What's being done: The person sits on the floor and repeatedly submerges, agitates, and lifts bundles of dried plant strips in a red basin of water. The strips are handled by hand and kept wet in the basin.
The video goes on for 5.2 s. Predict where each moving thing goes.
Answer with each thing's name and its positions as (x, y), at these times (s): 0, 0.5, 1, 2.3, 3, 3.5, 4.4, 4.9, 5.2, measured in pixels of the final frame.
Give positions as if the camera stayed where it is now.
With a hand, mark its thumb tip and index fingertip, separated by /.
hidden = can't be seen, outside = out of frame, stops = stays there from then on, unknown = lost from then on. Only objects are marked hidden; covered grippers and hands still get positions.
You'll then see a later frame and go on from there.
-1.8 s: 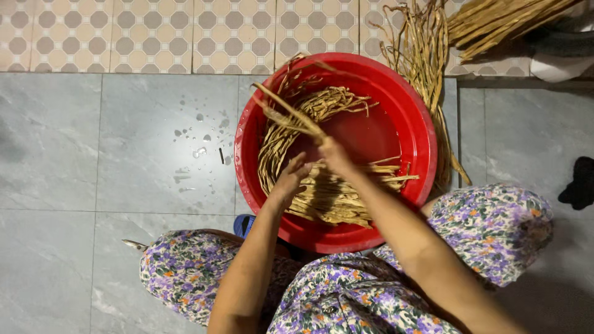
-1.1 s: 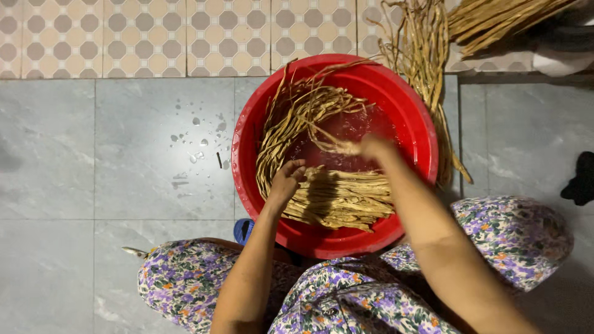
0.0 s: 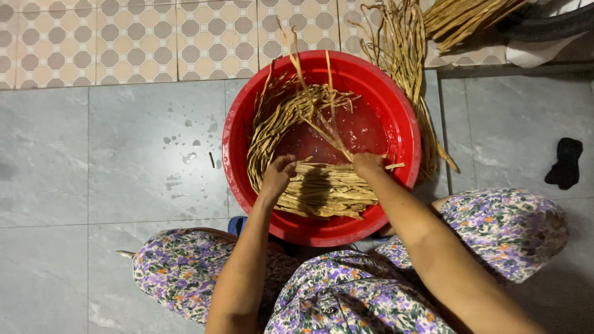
small bunch of dried plant strips: (320, 125) (380, 87) (484, 22) hidden hidden hidden hidden hidden hidden
small bunch of dried plant strips: hidden hidden hidden (301, 142) (344, 88) (322, 113) (316, 115) (323, 94) (350, 122)
left hand: (294, 162)/(295, 158) (295, 162)/(296, 158) (286, 165)/(286, 159) (291, 172)/(288, 153) (304, 150)/(308, 139) (319, 172)/(318, 185) (307, 150)/(315, 155) (320, 142)/(323, 156) (298, 152)/(300, 167)

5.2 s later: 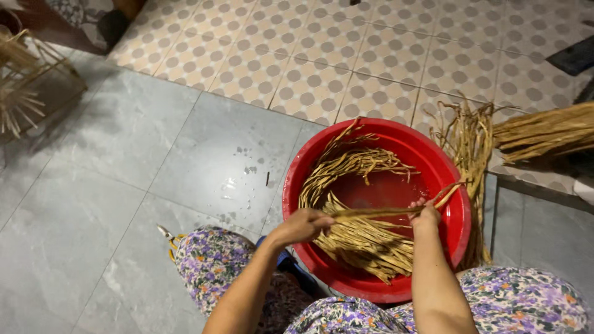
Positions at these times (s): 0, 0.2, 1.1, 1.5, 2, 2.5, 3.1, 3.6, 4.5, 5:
small bunch of dried plant strips: (385, 212) (365, 188) (372, 176) (382, 185) (371, 181) (380, 186) (354, 189) (360, 210) (358, 204) (358, 191)
left hand: (330, 221)/(327, 235) (320, 204)/(325, 211) (318, 202)/(321, 209) (343, 220)/(343, 230) (341, 217)/(343, 224) (351, 226)/(348, 239) (334, 229)/(333, 236) (298, 224)/(304, 232) (337, 229)/(340, 230) (355, 230)/(356, 238)
right hand: (435, 193)/(423, 192) (427, 179)/(402, 184) (411, 179)/(391, 182) (365, 190)/(356, 193) (352, 192)/(343, 196) (366, 192)/(363, 196) (341, 198)/(334, 197) (410, 183)/(404, 183) (406, 206)/(400, 206) (353, 205)/(355, 204)

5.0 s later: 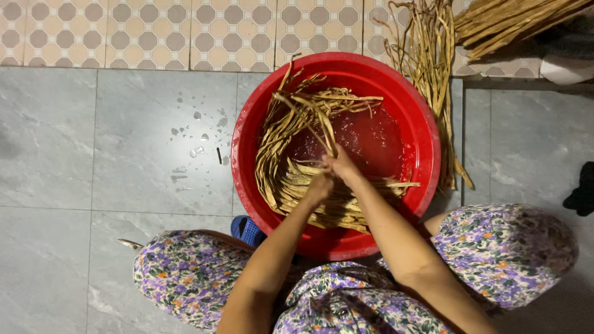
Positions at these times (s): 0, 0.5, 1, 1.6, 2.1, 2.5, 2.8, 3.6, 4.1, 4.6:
small bunch of dried plant strips: (326, 135) (340, 178) (322, 145) (323, 145) (309, 131) (317, 148) (395, 60) (442, 117) hidden hidden
left hand: (333, 175)/(336, 182) (302, 208)/(303, 214) (318, 189)/(321, 194) (315, 176)/(321, 188) (267, 166)/(276, 174) (323, 190)/(324, 180) (316, 173)/(318, 162) (296, 164)/(296, 155) (279, 160)/(281, 154) (278, 163)/(279, 156)
right hand: (324, 151)/(326, 148) (377, 129)/(373, 130) (309, 154)/(306, 159) (306, 152)/(307, 155) (368, 130)/(361, 138) (312, 159)/(312, 164) (410, 71)/(407, 73) (440, 125)/(462, 118) (324, 162)/(329, 151) (339, 127)/(337, 131)

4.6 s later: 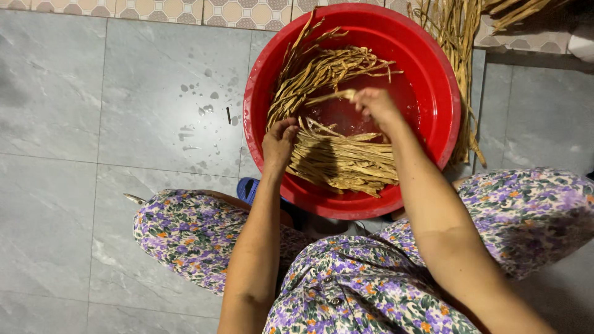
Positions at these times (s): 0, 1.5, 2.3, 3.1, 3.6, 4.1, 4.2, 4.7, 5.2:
small bunch of dried plant strips: (329, 96) (331, 113) (383, 113) (363, 71) (366, 65) (359, 56) (369, 65) (348, 49) (347, 49)
left hand: (293, 127)/(294, 121) (262, 152)/(275, 155) (350, 152)/(354, 167) (353, 105)/(360, 103) (355, 93)/(362, 95) (354, 89)/(361, 103) (360, 96)/(366, 108) (340, 86)/(348, 99) (337, 85)/(343, 88)
right hand: (353, 96)/(350, 101) (445, 75)/(423, 81) (418, 48)/(412, 51) (355, 56)/(350, 60) (366, 33)/(355, 43) (357, 47)/(350, 56) (376, 32)/(369, 40) (331, 64)/(328, 72) (341, 64)/(336, 68)

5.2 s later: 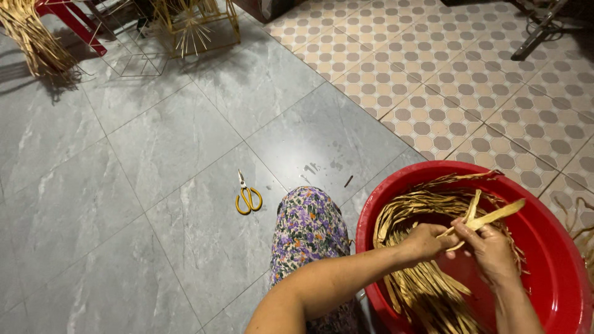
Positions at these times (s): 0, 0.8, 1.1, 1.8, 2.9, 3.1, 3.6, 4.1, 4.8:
small bunch of dried plant strips: (483, 220) (499, 250) (480, 221) (476, 221) (460, 239) (453, 237) (454, 242) (446, 227) (458, 248)
left hand: (456, 238)/(457, 244) (469, 267)/(468, 283) (455, 237)/(452, 255) (447, 251)/(448, 263) (434, 259)/(427, 270) (432, 259)/(425, 274) (399, 211)/(391, 227) (374, 188)/(371, 202) (421, 296)/(423, 284)
right hand: (467, 226)/(459, 225) (537, 227)/(522, 228) (461, 222)/(449, 224) (453, 228)/(446, 229) (518, 243)/(488, 241) (437, 234)/(423, 237) (531, 269)/(521, 268) (557, 303)/(537, 294) (444, 261)/(434, 260)

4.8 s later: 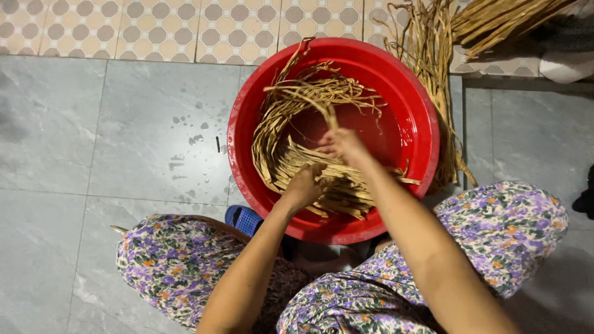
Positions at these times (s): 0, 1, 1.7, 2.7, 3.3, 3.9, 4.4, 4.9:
small bunch of dried plant strips: (327, 113) (329, 134) (516, 56) hidden (436, 88) hidden hidden hidden
small bunch of dried plant strips: hidden hidden hidden hidden hidden (320, 141) (333, 146) (326, 118)
left hand: (328, 180)/(325, 168) (325, 133)/(335, 137) outside (277, 75)/(282, 68) (276, 81)/(282, 73) (271, 95)/(275, 86) (283, 108)/(285, 100) (330, 158)/(331, 134)
right hand: (327, 133)/(321, 139) (333, 162)/(340, 169) (511, 69)/(497, 67) unknown

